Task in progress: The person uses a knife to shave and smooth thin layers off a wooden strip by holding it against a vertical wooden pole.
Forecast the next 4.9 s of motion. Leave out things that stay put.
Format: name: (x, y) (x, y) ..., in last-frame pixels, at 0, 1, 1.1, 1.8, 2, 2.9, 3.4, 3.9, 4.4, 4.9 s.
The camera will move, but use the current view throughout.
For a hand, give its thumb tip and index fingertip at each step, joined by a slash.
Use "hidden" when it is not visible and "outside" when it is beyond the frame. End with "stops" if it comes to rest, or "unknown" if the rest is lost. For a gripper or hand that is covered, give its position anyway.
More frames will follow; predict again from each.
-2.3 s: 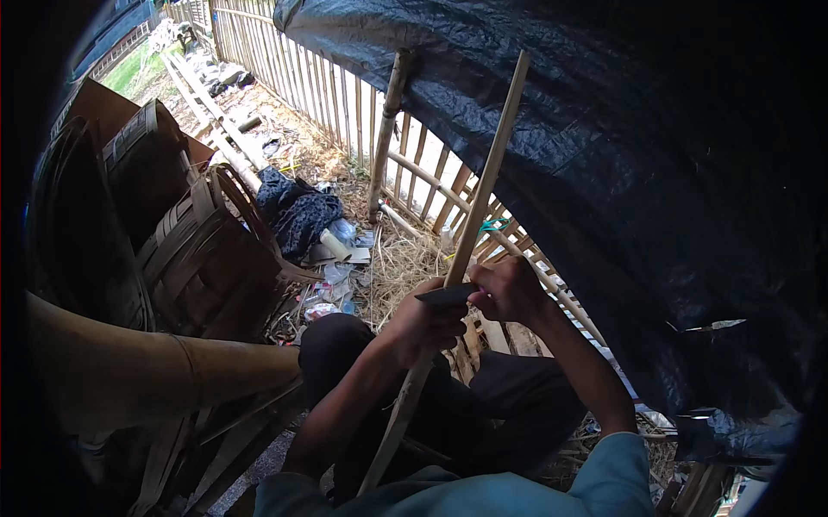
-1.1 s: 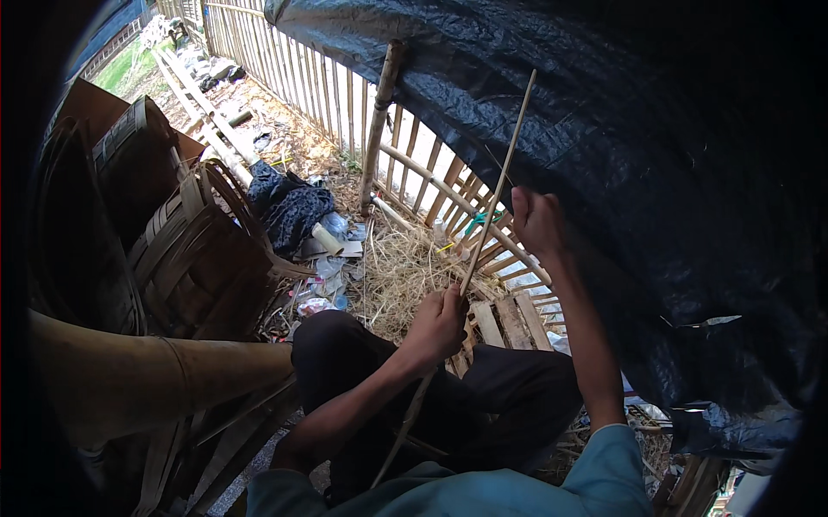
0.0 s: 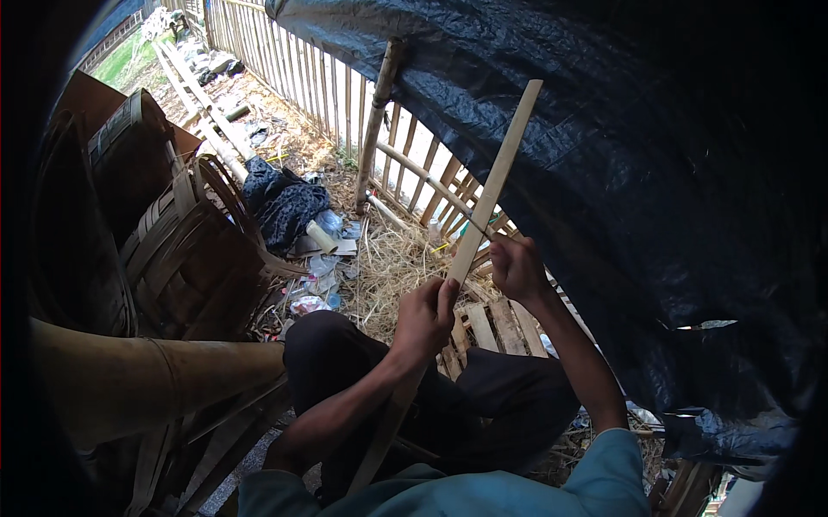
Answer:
knife with pink handle: (485, 234) (482, 231) (477, 229) (454, 285) (463, 253) (491, 209) (452, 294) (467, 237) (550, 146) (543, 171)
left hand: (451, 275)/(449, 299) (442, 275)/(447, 309) (438, 271)/(442, 305) (436, 275)/(442, 310) (430, 274)/(435, 308) (431, 268)/(436, 298) (441, 274)/(447, 295) (440, 276)/(445, 298) (446, 279)/(446, 303) (454, 269)/(463, 301)
right hand: (487, 238)/(494, 246) (480, 238)/(488, 248) (478, 236)/(484, 244) (452, 279)/(469, 278) (461, 259)/(472, 259) (497, 213)/(501, 224) (448, 294)/(473, 283) (474, 239)/(489, 244) (555, 143)/(558, 166) (552, 175)/(537, 205)

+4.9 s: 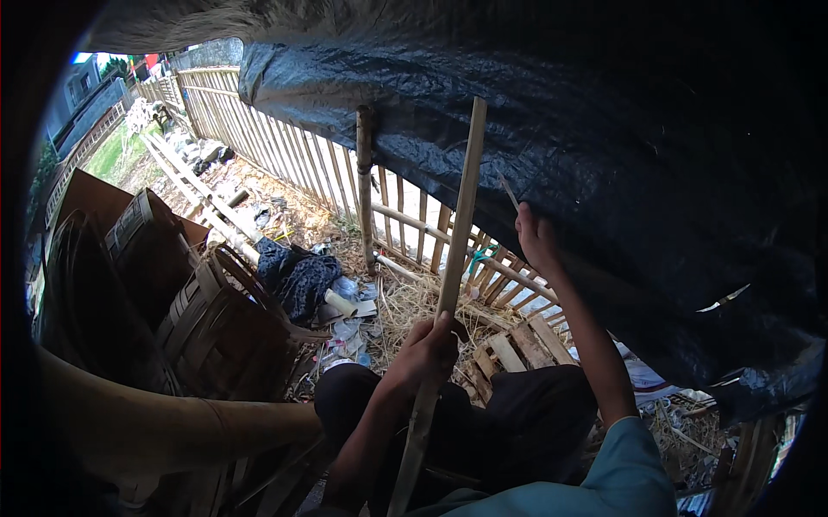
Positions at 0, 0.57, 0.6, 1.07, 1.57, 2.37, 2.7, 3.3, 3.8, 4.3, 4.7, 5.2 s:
long bamboo strip: (446, 304) (450, 301) (451, 299) (461, 308) (456, 316) (427, 318) (418, 314) (418, 313) (411, 319) (408, 323) (411, 324) (424, 323)
knife with pink handle: (514, 200) (461, 261) (460, 264) (457, 318) (461, 306) (471, 284) (455, 294) (456, 301) (466, 302) (486, 266) (471, 263) (442, 254)
left hand: (447, 308)/(461, 333) (451, 297)/(465, 306) (450, 296)/(463, 304) (465, 325)/(464, 342) (458, 322)/(463, 332) (455, 313)/(444, 298) (449, 298)/(439, 282) (436, 292)/(435, 297) (426, 296)/(427, 300) (369, 282)/(391, 267) (370, 278)/(404, 272) (430, 298)/(410, 263)
right hand: (521, 202)/(517, 232) (455, 270)/(458, 285) (454, 274)/(457, 288) (464, 310)/(482, 305) (466, 305)/(487, 301) (476, 285)/(496, 279) (458, 305)/(484, 288) (462, 312)/(487, 296) (474, 316)/(497, 292) (491, 277)/(507, 270) (475, 282)/(492, 280) (430, 280)/(436, 270)

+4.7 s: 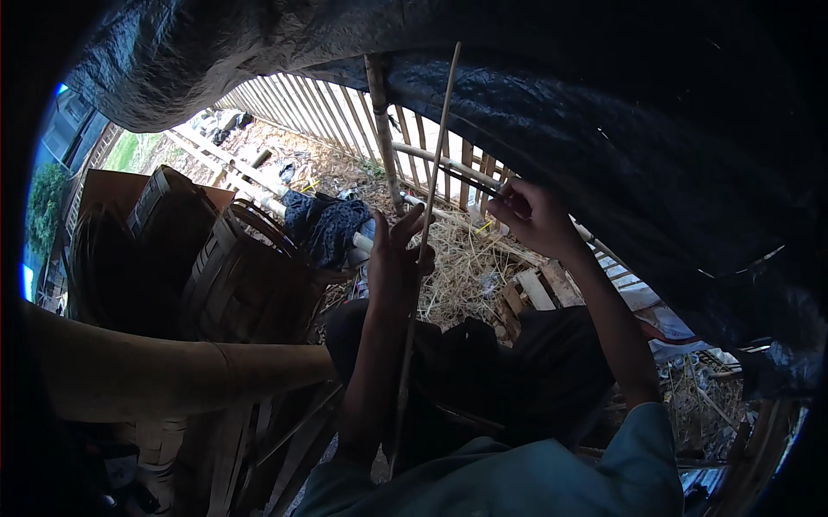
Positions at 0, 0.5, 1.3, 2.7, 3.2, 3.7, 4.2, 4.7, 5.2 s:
long bamboo strip: (422, 255) (436, 253) (433, 246) (456, 281) (431, 265) (433, 267) (428, 255) stops
knife with pink handle: (481, 187) (452, 180) (436, 190) (485, 164) (436, 256) (430, 273) (423, 269) (424, 268) (420, 216)
left hand: (375, 209)/(415, 202) (438, 225)/(418, 191) (428, 231)/(449, 247) (448, 319)/(459, 339) (420, 260)/(428, 296) (424, 273)/(433, 297) (416, 259)/(430, 275) (422, 263)/(433, 285) (421, 257)/(431, 285)
right hand: (485, 207)/(507, 206) (439, 207)/(448, 198) (463, 193)/(444, 168) (472, 178)/(473, 190) (452, 259)/(468, 262) (441, 278)/(460, 275) (436, 274)/(455, 265) (433, 274)/(459, 266) (433, 226)/(466, 226)

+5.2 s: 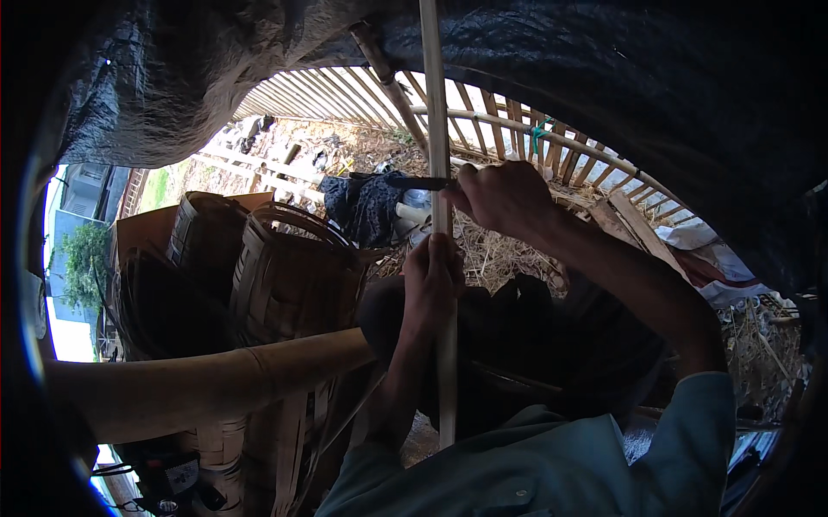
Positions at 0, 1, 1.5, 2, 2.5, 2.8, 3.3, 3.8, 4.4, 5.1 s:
long bamboo strip: (441, 226) (448, 233) (441, 234) (441, 232) (448, 230) (444, 227) (453, 232) (456, 227) (461, 234) (470, 226)
knife with pink handle: (431, 184) (447, 246) (448, 247) (444, 243) (454, 197) (444, 238) (446, 168) (450, 239) (455, 171) (464, 221)
left hand: (438, 227)/(453, 254) (439, 238)/(451, 261) (426, 230)/(451, 254) (426, 227)/(453, 249) (435, 225)/(458, 248) (429, 231)/(454, 249) (439, 233)/(464, 253) (437, 233)/(466, 245) (448, 235)/(469, 261) (468, 226)/(482, 236)
right hand: (445, 192)/(483, 185) (462, 250)/(484, 233) (462, 249)/(485, 234) (453, 248)/(482, 233) (467, 200)/(493, 197) (456, 244)/(483, 228) (458, 175)/(485, 170) (461, 242)/(487, 226) (468, 178)/(503, 183) (478, 226)/(492, 211)

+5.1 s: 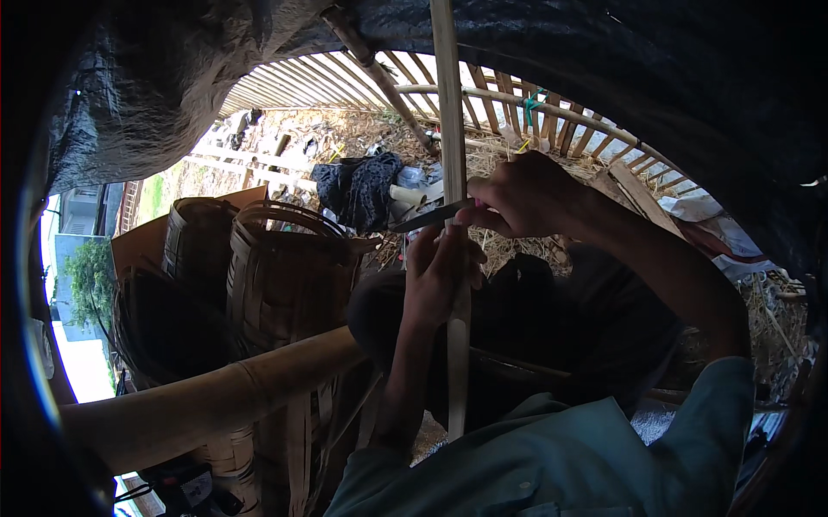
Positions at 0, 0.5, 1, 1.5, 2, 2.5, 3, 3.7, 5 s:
long bamboo strip: (455, 217) (458, 212) (440, 217) (441, 215) (449, 214) (454, 216) (455, 216) (457, 210) (432, 215)
knife with pink handle: (449, 212) (452, 222) (436, 207) (442, 228) (453, 174) (462, 138) (464, 195) (464, 219) (498, 184)
left hand: (453, 217)/(469, 227) (467, 227)/(475, 249) (445, 219)/(456, 238) (447, 223)/(456, 236) (452, 220)/(467, 225) (459, 223)/(469, 238) (458, 215)/(473, 229) (465, 226)/(473, 224) (433, 220)/(450, 222)
right hand: (464, 217)/(480, 198) (467, 228)/(493, 210) (444, 215)/(477, 197) (449, 233)/(480, 215) (465, 176)/(494, 170) (467, 142)/(500, 142) (476, 195)/(506, 188) (468, 224)/(496, 205) (498, 189)/(529, 173)

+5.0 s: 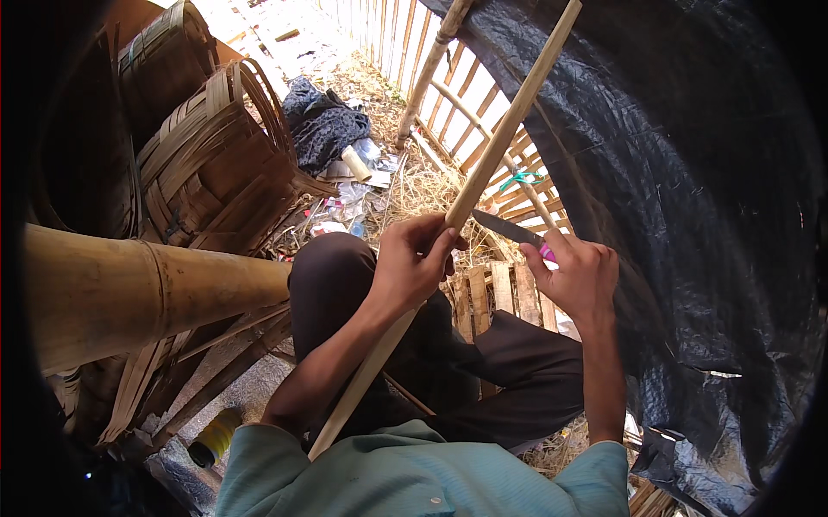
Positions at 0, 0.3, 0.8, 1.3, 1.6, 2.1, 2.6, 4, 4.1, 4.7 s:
long bamboo strip: (455, 220) (483, 239) (473, 232) (471, 231) (469, 229) (470, 228) (466, 230) (497, 247) stops
knife with pink handle: (524, 237) (509, 238) (527, 230) (534, 238) (544, 240) (539, 235) (491, 234) (559, 187) (559, 187) (547, 190)
left hand: (457, 225)/(463, 237) (477, 239)/(480, 257) (474, 237)/(477, 250) (473, 231)/(478, 251) (473, 231)/(477, 250) (470, 230)/(476, 245) (473, 234)/(474, 232) (487, 255)/(481, 267) stops
right hand: (525, 242)/(551, 247) (504, 241)/(532, 249) (525, 237)/(548, 242) (529, 247)/(548, 246) (542, 245)/(562, 250) (536, 242)/(558, 249) (499, 241)/(515, 250) (537, 189)/(545, 216) (539, 189)/(546, 215) (510, 208)/(520, 212)

